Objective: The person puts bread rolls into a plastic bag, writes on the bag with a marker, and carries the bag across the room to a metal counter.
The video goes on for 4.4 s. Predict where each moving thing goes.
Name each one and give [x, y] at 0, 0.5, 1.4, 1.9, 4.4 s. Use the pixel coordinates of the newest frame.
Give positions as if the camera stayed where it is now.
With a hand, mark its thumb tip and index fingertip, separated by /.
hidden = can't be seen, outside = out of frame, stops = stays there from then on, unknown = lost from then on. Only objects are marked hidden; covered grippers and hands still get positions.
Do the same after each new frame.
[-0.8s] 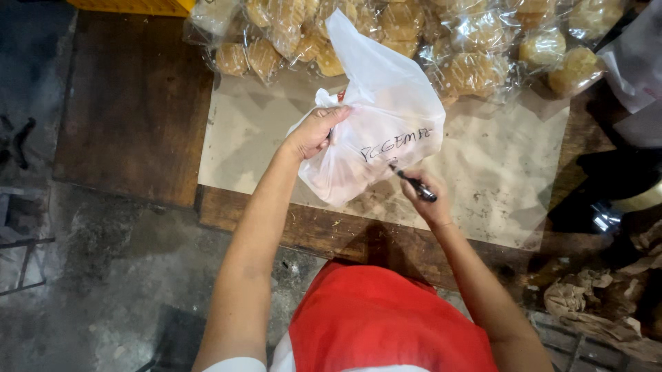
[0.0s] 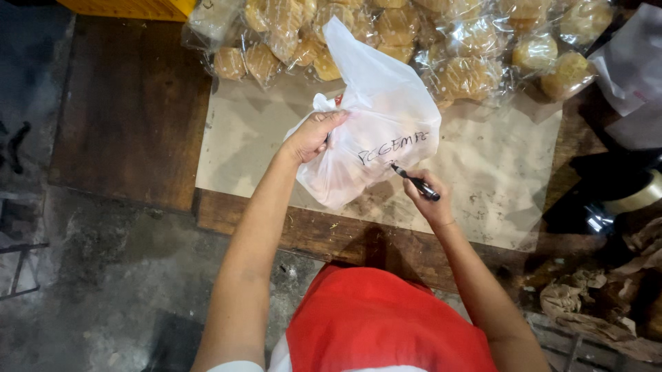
white plastic bag of bread rolls: [370, 129] [370, 128] [336, 183] [336, 183] outside
black marker: [418, 183] [443, 181] [431, 198] hidden hidden
left hand: [345, 115]/[354, 119] [349, 118]/[358, 122] [386, 201]/[416, 170] [343, 301]/[377, 269] unknown
right hand: [407, 181]/[411, 176] [437, 177]/[433, 173] [444, 197]/[450, 185] [377, 289]/[368, 285] outside

